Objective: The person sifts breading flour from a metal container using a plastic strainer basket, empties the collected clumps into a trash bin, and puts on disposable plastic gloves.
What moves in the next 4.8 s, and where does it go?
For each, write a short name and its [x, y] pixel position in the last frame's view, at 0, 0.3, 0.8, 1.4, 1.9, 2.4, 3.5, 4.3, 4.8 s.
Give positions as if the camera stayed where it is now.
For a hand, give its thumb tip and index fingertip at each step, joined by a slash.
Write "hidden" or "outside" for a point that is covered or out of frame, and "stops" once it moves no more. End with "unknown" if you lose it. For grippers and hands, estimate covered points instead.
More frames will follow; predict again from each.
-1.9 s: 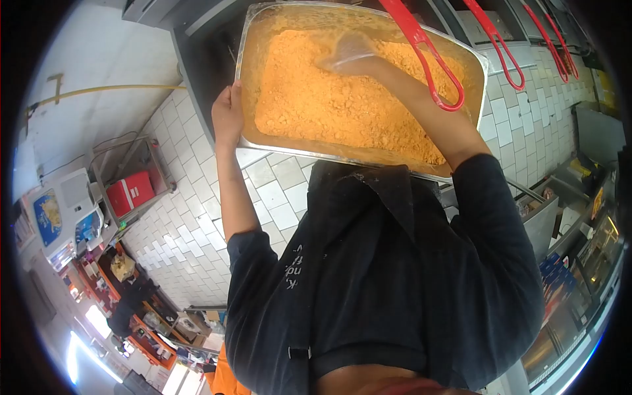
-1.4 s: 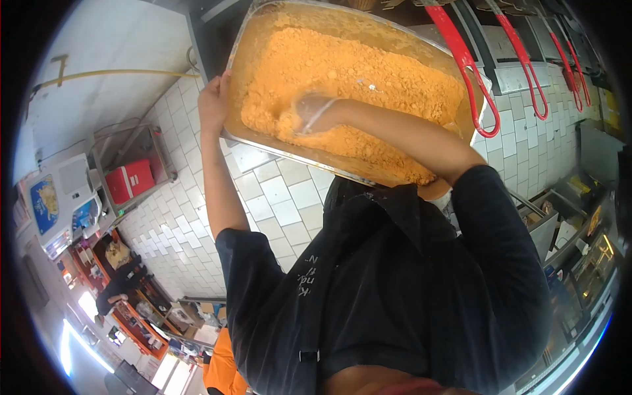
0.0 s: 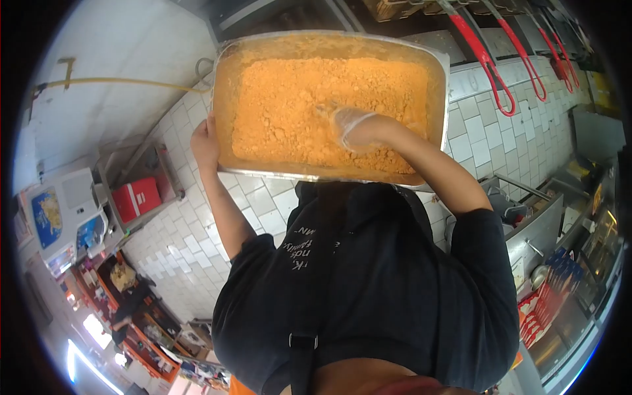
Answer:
wire fryer basket with red handle: [434, 10] [434, 10] outside outside [388, 2] stops
second wire fryer basket with red handle: [489, 12] [489, 12] [489, 12] [489, 12] outside outside outside outside outside
left hand: [211, 115]/[215, 127] [206, 115]/[214, 125] [201, 124]/[212, 136] [205, 123]/[217, 135] [203, 122]/[217, 129] [203, 125]/[217, 136] [484, 117]/[494, 109] [452, 134]/[449, 113] [359, 72]/[351, 47]
right hand: [335, 136]/[321, 116] [403, 23]/[415, 29] [470, 29]/[457, 20] [437, 50]/[431, 48] [496, 13]/[506, 19] [509, 57]/[508, 57] [497, 59]/[494, 57] [469, 55]/[474, 53] [491, 77]/[498, 74]

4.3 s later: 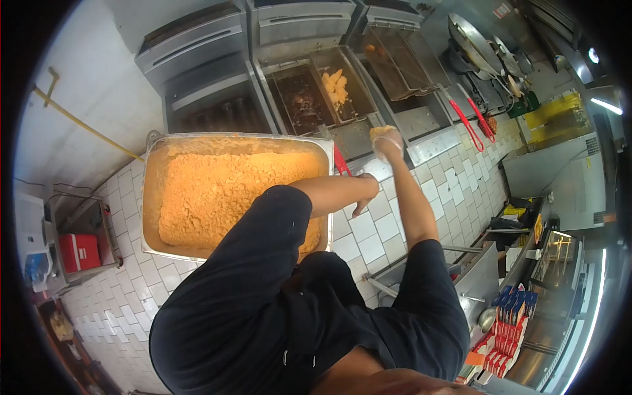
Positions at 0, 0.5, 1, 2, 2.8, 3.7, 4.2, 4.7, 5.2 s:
metal tray of orange breading flour: [235, 196] [235, 196] [240, 199] [408, 117] [489, 111] [511, 96] [518, 86] [522, 89] [513, 95]
second wire fryer basket with red handle: [343, 87] [324, 96] [223, 53] [223, 53] [223, 53] hidden hidden hidden hidden
loose flour-coated clear plastic glove: [295, 220] [295, 220] [307, 218] hidden hidden [519, 107] [525, 96] [529, 102] [520, 105]
left hand: [351, 217]/[350, 197] [233, 180]/[230, 160] [140, 195]/[141, 200] [336, 67]/[330, 69] [479, 65]/[473, 64] [501, 63]/[498, 62] [512, 60]/[510, 60] [526, 64]/[524, 63] [509, 69]/[506, 69]
right hand: [375, 139]/[381, 136] [376, 160]/[386, 155] [333, 211]/[331, 202] [488, 169]/[487, 165] [514, 158]/[512, 156] [531, 126]/[530, 126] [535, 114]/[534, 114] [530, 128]/[529, 126] [526, 126]/[527, 128]

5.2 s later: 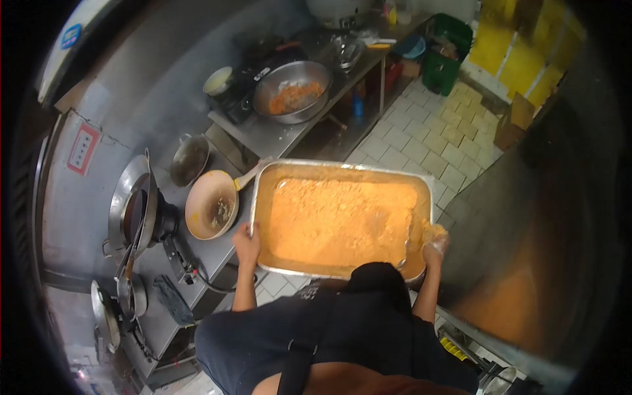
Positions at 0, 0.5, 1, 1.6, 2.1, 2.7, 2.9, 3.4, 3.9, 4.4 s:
metal tray of orange breading flour: [342, 220] [360, 152] [337, 144] [337, 142] [335, 156] [337, 163] [338, 165] [354, 154] [375, 144] [446, 112]
loose flour-coated clear plastic glove: [376, 221] [383, 143] [362, 133] [366, 136] [366, 145] [367, 154] [368, 156] [371, 146] [392, 142] [455, 115]
left hand: [257, 222]/[254, 229] [296, 170]/[297, 178] [281, 164]/[277, 171] [291, 172]/[277, 175] [182, 74]/[164, 70] [136, 41]/[114, 36] [194, 62]/[173, 59] [292, 162]/[283, 172] [307, 153]/[301, 164] [409, 99]/[404, 103]
right hand: [430, 240]/[436, 233] [431, 148]/[429, 146] [399, 137]/[397, 133] [399, 134]/[396, 131] [393, 137]/[391, 135] [391, 142]/[390, 140] [395, 145]/[394, 144] [397, 137]/[398, 140] [414, 128]/[410, 128] [470, 118]/[468, 118]

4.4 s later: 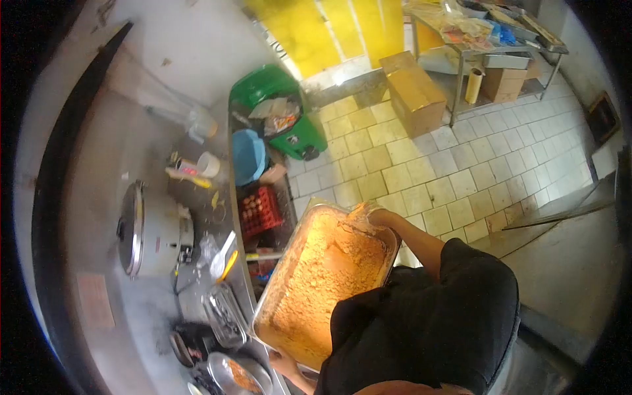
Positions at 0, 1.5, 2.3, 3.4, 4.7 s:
metal tray of orange breading flour: [324, 281] [525, 111] [534, 99] [531, 115] [529, 141]
white plastic strainer basket: hidden outside outside outside [431, 103]
loose flour-coated clear plastic glove: [337, 261] [550, 121] [560, 111] [562, 116] hidden
left hand: [277, 346]/[280, 353] [508, 43]/[503, 41] [516, 46]/[512, 47] [514, 99]/[511, 100] [420, 114]/[420, 121]
right hand: [358, 221]/[356, 217] [561, 168]/[563, 169] [579, 138]/[580, 135] [582, 143]/[581, 140] [565, 140]/[563, 135]

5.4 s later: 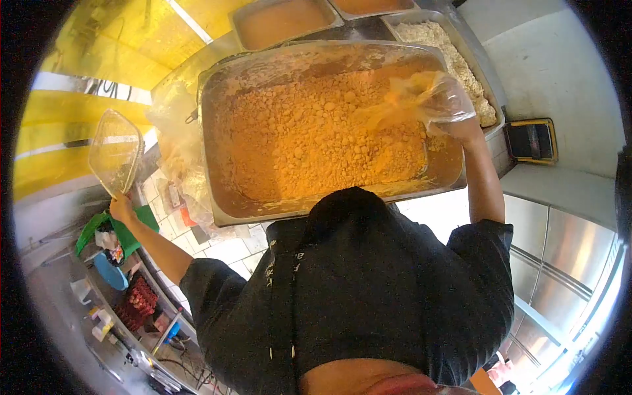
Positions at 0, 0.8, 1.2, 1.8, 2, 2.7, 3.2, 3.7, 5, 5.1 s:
metal tray of orange breading flour: [331, 131] [331, 131] [331, 131] [331, 131] [331, 131] [331, 131] [331, 131] [331, 131] [359, 112] [337, 108]
white plastic strainer basket: [116, 153] [125, 122] [245, 114] [294, 98] [289, 94] [291, 108] [287, 105] [297, 125] [317, 159] [255, 152]
loose flour-coated clear plastic glove: hidden hidden hidden [402, 168] [402, 168] [402, 168] [402, 168] [402, 168] [427, 201] [405, 208]
left hand: [117, 189]/[124, 190] [123, 208]/[127, 198] [175, 174]/[177, 165] [204, 123]/[205, 116] [201, 125]/[203, 118] [204, 118]/[204, 114] [204, 123]/[202, 114] [218, 127]/[210, 118] [175, 147]/[180, 151] [167, 141]/[172, 142]
right hand: [427, 111]/[433, 81] [438, 125]/[447, 86] [442, 142]/[435, 112] [373, 127]/[359, 109] [346, 139]/[332, 125] [386, 114]/[376, 115] [419, 62]/[398, 55] [448, 114]/[451, 102] [503, 185]/[511, 166] [491, 210]/[503, 192]

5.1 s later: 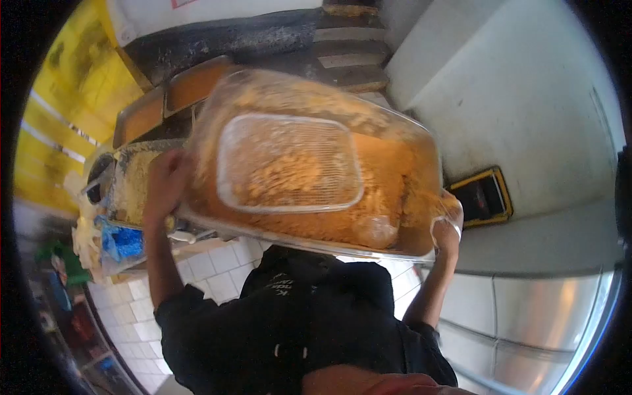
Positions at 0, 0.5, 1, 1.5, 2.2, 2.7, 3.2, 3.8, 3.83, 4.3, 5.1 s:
metal tray of orange breading flour: [311, 168] [321, 165] [271, 167] [262, 168] [250, 156] stops
white plastic strainer basket: [289, 164] [281, 172] [269, 184] [266, 184] [271, 155] [269, 167] [262, 172] [264, 168] [265, 168] [272, 174] [262, 170]
loose flour-coated clear plastic glove: [373, 228] [390, 214] [333, 144] [298, 117] [261, 100] [261, 190] stops
left hand: [187, 161]/[185, 167] [202, 191]/[195, 192] [261, 252]/[261, 260] [292, 243]/[294, 246] [308, 215]/[315, 228] [294, 210]/[297, 218] [282, 215]/[282, 225] [284, 210]/[282, 219] [286, 210]/[284, 220] [294, 212]/[295, 221] [279, 213]/[277, 222]
right hand: [435, 216]/[438, 201] [436, 172]/[434, 159] [343, 102]/[337, 94] [275, 81]/[268, 75] [263, 80]/[255, 80] [242, 114]/[234, 119] [254, 131]/[250, 138] [224, 115]/[218, 114] [225, 116]/[220, 113] [263, 135]/[255, 136] [238, 117]/[223, 119]

